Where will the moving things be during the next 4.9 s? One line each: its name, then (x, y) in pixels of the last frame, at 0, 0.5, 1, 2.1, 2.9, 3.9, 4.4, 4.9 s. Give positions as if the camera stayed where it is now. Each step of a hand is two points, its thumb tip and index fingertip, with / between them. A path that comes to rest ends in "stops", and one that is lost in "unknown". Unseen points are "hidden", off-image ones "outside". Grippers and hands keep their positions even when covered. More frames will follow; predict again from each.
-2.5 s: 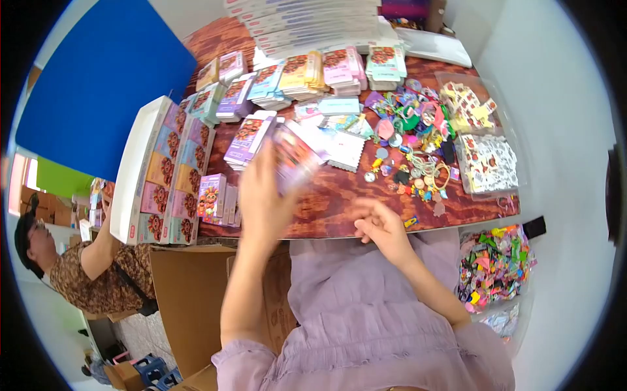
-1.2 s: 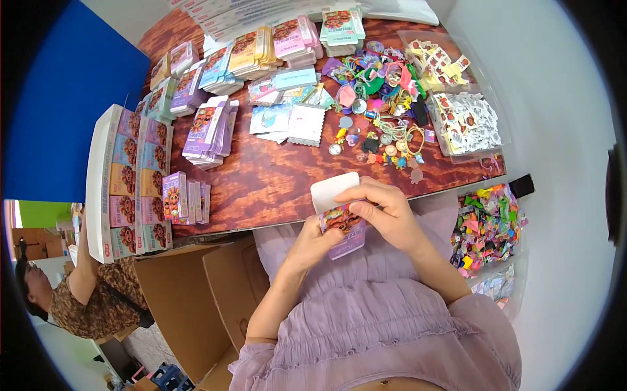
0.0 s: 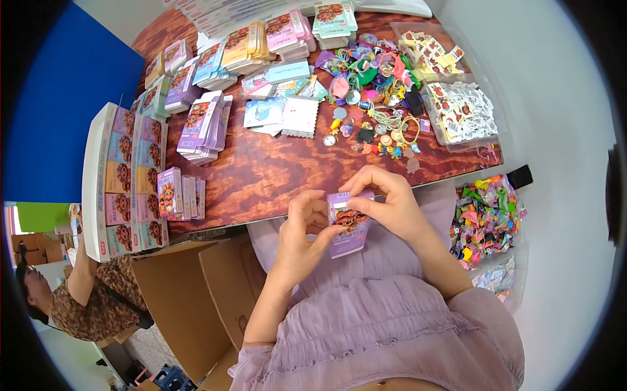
small purple carton: (348, 225) (347, 223) (285, 192) (305, 181) (298, 181) (284, 181) (307, 187) (303, 188)
scalloped-edge card: (299, 116) (299, 116) (299, 116) (332, 162) hidden hidden hidden hidden
round pink toy: (339, 88) (339, 88) (339, 88) (339, 88) (337, 86) (384, 145) (391, 150) hidden
small yellow and blue toy: (381, 183) (381, 183) (381, 183) (381, 183) (381, 183) (381, 183) (370, 153) hidden
left hand: (341, 228)/(317, 190) (336, 223)/(330, 186) (315, 206)/(274, 158) (308, 202)/(280, 165) (311, 205)/(282, 166) (297, 206)/(267, 169) (315, 211)/(292, 168) (314, 205)/(291, 169)
right hand: (353, 199)/(352, 194) (359, 205)/(352, 196) (300, 168)/(295, 166) (350, 157)/(355, 158) (348, 86)/(348, 85) (377, 150)/(374, 146) (371, 163)/(375, 153) (324, 185)/(317, 173)

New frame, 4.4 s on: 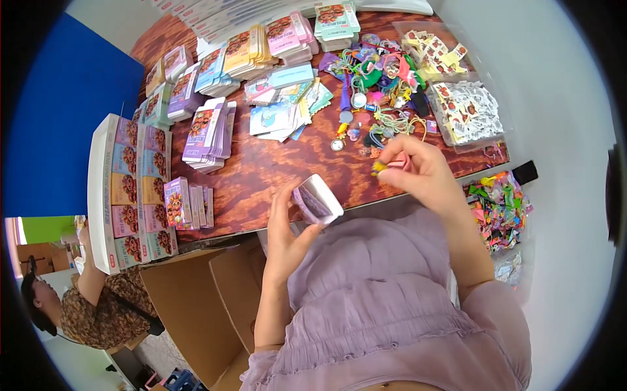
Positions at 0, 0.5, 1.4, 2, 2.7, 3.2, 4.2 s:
small purple carton: (315, 201) (312, 202) (343, 187) (367, 175) (368, 168) (364, 167) (352, 174)
round pink toy: (399, 162) hidden hidden (370, 184) (370, 175) (364, 173) (355, 182)
left hand: (325, 224)/(300, 182) (323, 218)/(299, 184) (355, 204)/(332, 171) (375, 203)/(349, 163) (378, 196)/(355, 157) (376, 198)/(349, 156) (366, 204)/(338, 164)
right hand: (379, 177)/(383, 166) (332, 199)/(325, 187) (367, 173)/(357, 149) (469, 99)/(465, 91) (496, 92)/(497, 86) (502, 88)/(501, 87) (481, 86)/(481, 84)

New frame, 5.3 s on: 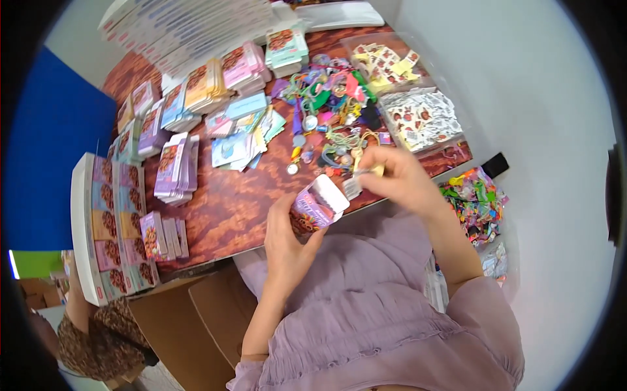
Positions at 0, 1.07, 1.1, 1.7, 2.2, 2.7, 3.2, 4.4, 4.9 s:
small purple carton: (316, 206) (297, 214) (297, 214) (304, 215) (322, 221) (322, 221) (326, 228) (289, 220) (156, 240)
yellow-backed sticker: (370, 168) (295, 212) (290, 212) hidden hidden hidden hidden hidden hidden
left hand: (320, 226)/(295, 195) (307, 232)/(270, 207) (307, 231)/(270, 207) (301, 236)/(268, 206) (313, 243)/(281, 208) (314, 240)/(295, 210) (317, 236)/(302, 210) (280, 260)/(239, 226) (150, 249)/(119, 234)
right hand: (359, 180)/(360, 178) (301, 212)/(299, 204) (296, 214)/(294, 205) (302, 217)/(298, 199) (320, 218)/(316, 207) (340, 221)/(337, 201) (337, 209)/(334, 199) (275, 232)/(265, 215) (274, 228)/(268, 228)

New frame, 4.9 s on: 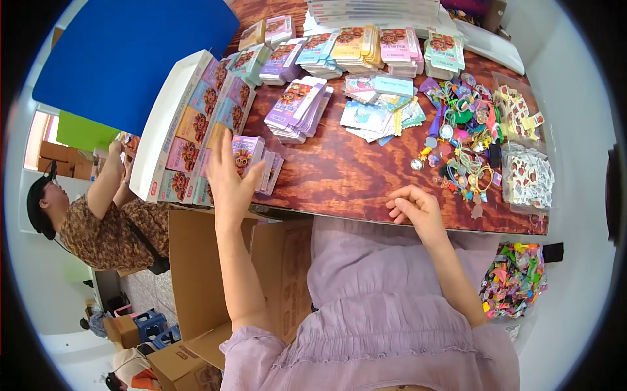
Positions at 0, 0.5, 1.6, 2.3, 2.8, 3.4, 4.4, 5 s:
small purple carton: (292, 102) (303, 93) (411, 190) (402, 213) (412, 224) (418, 225) (406, 231) (333, 178)
left hand: (254, 161)/(228, 130) (321, 105)/(277, 78) (434, 230)/(414, 171) (428, 245)/(426, 213) (419, 209)/(428, 202) (421, 228)/(424, 198) (408, 222)/(419, 192) (366, 192)/(343, 151)
right hand: (397, 200)/(389, 197) (397, 206)/(389, 203) (438, 185)/(439, 167) (436, 223)/(435, 211) (449, 207)/(443, 195) (456, 211)/(454, 198) (441, 221)/(435, 208) (389, 108)/(391, 102)

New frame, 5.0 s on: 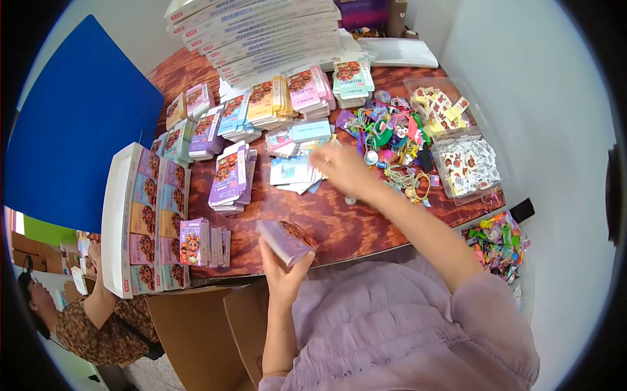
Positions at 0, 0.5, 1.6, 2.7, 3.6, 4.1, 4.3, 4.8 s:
small purple carton: (287, 241) (291, 237) (312, 238) (328, 226) (336, 233) (338, 238) (341, 237) (347, 230)
light blue card: (310, 131) (307, 133) (309, 229) (325, 223) hidden hidden hidden hidden
green plastic toy: (382, 138) (382, 138) (382, 138) (385, 134) (362, 235) (345, 229) (350, 234) (352, 223)
small yellow and orange toy: (360, 181) (360, 181) (360, 181) hidden hidden hidden hidden (365, 222)
left hand: (311, 256)/(282, 226) (308, 259)/(280, 233) (321, 253)/(295, 229) (334, 247)/(311, 221) (337, 252)/(317, 224) (344, 255)/(325, 226) (344, 255)/(326, 227) (351, 249)/(331, 220)
right hand: (315, 168)/(316, 160) (325, 139)/(323, 135) (374, 195)/(370, 190) (397, 142)/(397, 136) (369, 234)/(369, 232) (352, 236)/(352, 229) (358, 242)/(351, 228) (367, 230)/(357, 213)

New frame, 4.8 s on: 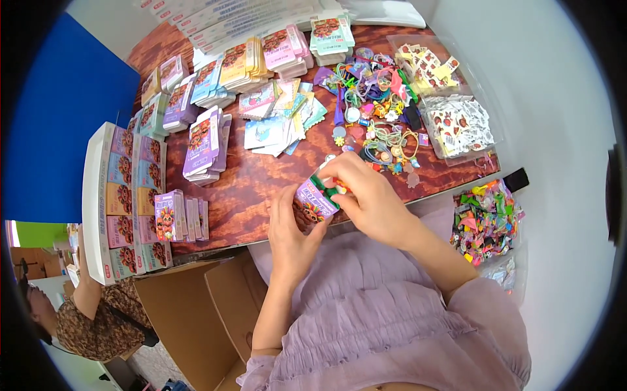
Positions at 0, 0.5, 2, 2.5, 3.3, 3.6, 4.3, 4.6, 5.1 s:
small purple carton: (317, 197) (311, 201) (327, 168) (321, 168) (319, 172) (318, 173) (342, 189) (345, 200) (292, 208)
green plastic toy: (327, 191) (319, 194) (332, 162) (327, 163) (323, 168) (322, 171) (349, 186) (350, 198) hidden
small yellow and orange toy: (341, 189) (321, 194) hidden hidden hidden hidden hidden hidden hidden
white cartoon sticker: hidden hidden (492, 107) (509, 116) (490, 106) (504, 115) (495, 127) (400, 176) (290, 221)
left hand: (324, 220)/(297, 187) (325, 224)/(295, 191) (346, 187)/(315, 158) (346, 188)/(312, 159) (335, 192)/(305, 165) (334, 193)/(303, 166) (355, 213)/(322, 178) (345, 220)/(321, 185) (314, 228)/(273, 204)
right hand: (338, 196)/(324, 176) (333, 212)/(334, 198) (491, 103)/(492, 105) (509, 113)/(507, 107) (488, 111)/(490, 106) (499, 112)/(503, 108) (498, 123)/(495, 119) (405, 173)/(403, 161) (297, 222)/(299, 219)

